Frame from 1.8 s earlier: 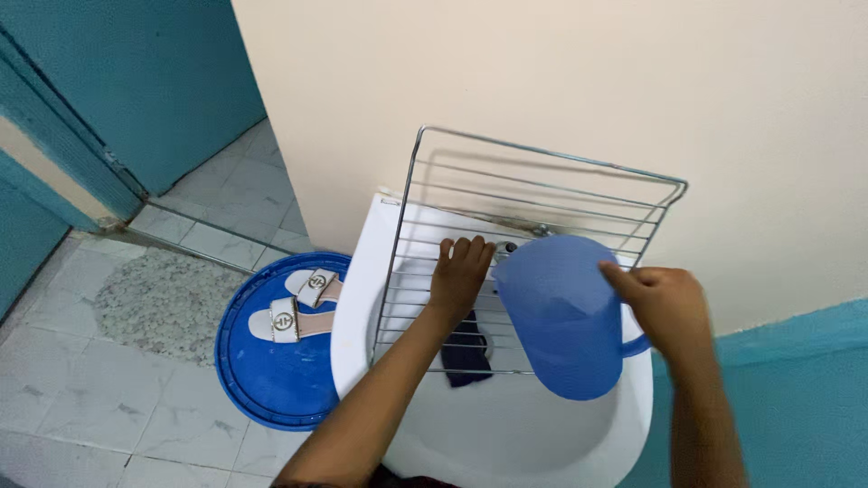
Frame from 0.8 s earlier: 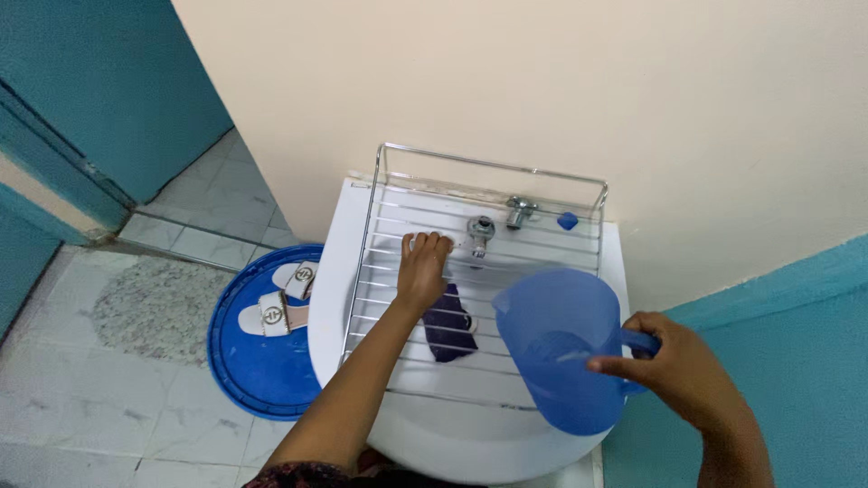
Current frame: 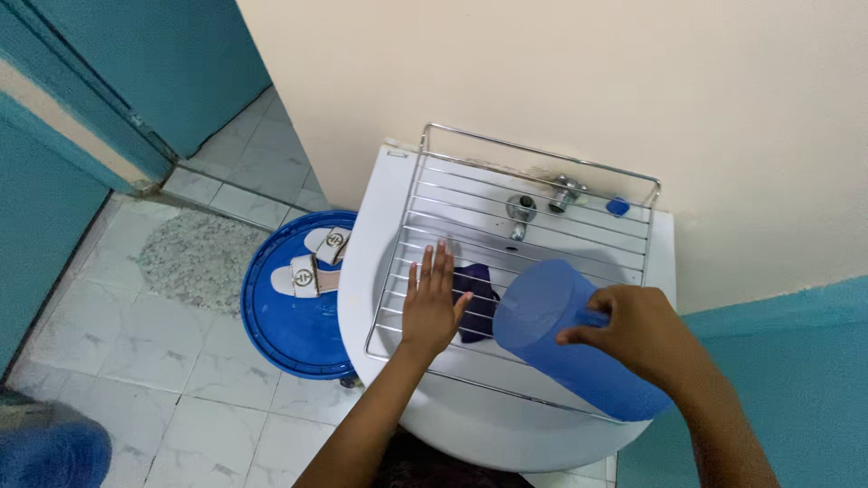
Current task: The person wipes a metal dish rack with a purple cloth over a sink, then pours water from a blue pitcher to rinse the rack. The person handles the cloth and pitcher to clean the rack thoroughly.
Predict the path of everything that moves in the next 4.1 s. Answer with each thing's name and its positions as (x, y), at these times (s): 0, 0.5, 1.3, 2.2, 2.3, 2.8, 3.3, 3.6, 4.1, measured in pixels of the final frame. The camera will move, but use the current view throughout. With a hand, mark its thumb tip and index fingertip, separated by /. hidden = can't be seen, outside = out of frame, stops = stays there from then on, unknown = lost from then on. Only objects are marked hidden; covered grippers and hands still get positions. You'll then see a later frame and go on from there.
translucent blue plastic pitcher: (580, 342) (588, 323) (672, 405) (684, 391) (691, 392) (700, 434) (689, 432) (672, 434) (649, 430)
left hand: (471, 293)/(449, 250) (502, 298)/(477, 253) (588, 332)/(601, 293) (567, 343)/(550, 289) (597, 376)/(592, 319) (586, 414)/(564, 395) (592, 403)/(579, 382) (563, 400)/(554, 400) (548, 399)/(533, 399)
right hand: (557, 343)/(593, 320) (576, 325)/(622, 314) (656, 406)/(696, 389) (689, 399)/(728, 376) (695, 402)/(733, 388) (699, 448)/(730, 433) (686, 466)/(710, 433) (661, 467)/(686, 429) (645, 466)/(670, 425)

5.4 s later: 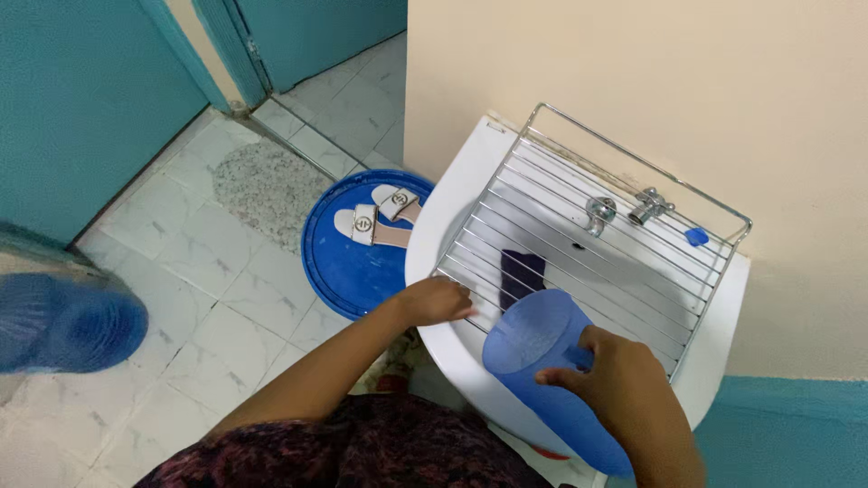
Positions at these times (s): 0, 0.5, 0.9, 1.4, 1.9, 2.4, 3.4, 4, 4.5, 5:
translucent blue plastic pitcher: (556, 375) (539, 327) (547, 272) (599, 226) (664, 360) (685, 425) (809, 365) (708, 435) (680, 408) (649, 373)
metal wire dish rack: (583, 264) (581, 259) (581, 259) (581, 259) (581, 259) (581, 259) (581, 259) (567, 272) (526, 274) (524, 276)
left hand: (474, 314)/(453, 311) (497, 285)/(490, 230) (506, 252)/(507, 204) (548, 196)/(544, 150) (591, 278)/(582, 221) (608, 366)/(618, 316) (679, 323)/(698, 275) (639, 381)/(650, 335) (568, 357)/(568, 303) (586, 339)/(583, 287)
right hand: (538, 385)/(583, 359) (518, 327)/(564, 310) (521, 266)/(566, 253) (579, 205)/(629, 210) (640, 342)/(694, 350) (658, 420)/(699, 417) (788, 354)/(837, 348) (704, 449)/(739, 434) (676, 433)/(706, 410) (631, 387)/(671, 362)

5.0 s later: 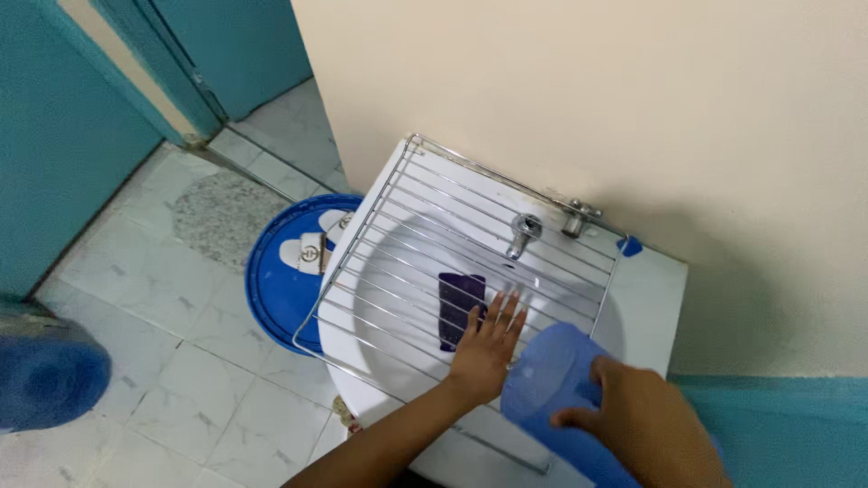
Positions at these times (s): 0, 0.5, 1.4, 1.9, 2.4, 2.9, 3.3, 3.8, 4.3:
translucent blue plastic pitcher: (576, 407) (597, 341) (475, 263) (455, 265) (528, 256) (625, 298) (667, 332) (729, 307) (733, 292)
left hand: (529, 362)/(522, 306) (518, 311)/(510, 336) (595, 273)/(536, 257) (527, 211)/(469, 230) (564, 201)/(536, 227) (565, 335)/(572, 290) (536, 335)/(538, 286) (545, 327)/(555, 287) (424, 284)/(411, 237)
right hand: (553, 427)/(602, 390) (657, 342)/(639, 338) (531, 266)/(517, 248) (526, 237)/(535, 256) (624, 291)/(576, 287) (688, 251)/(662, 294) (618, 332)/(648, 335) (637, 303)/(673, 319) (629, 316)/(669, 326)

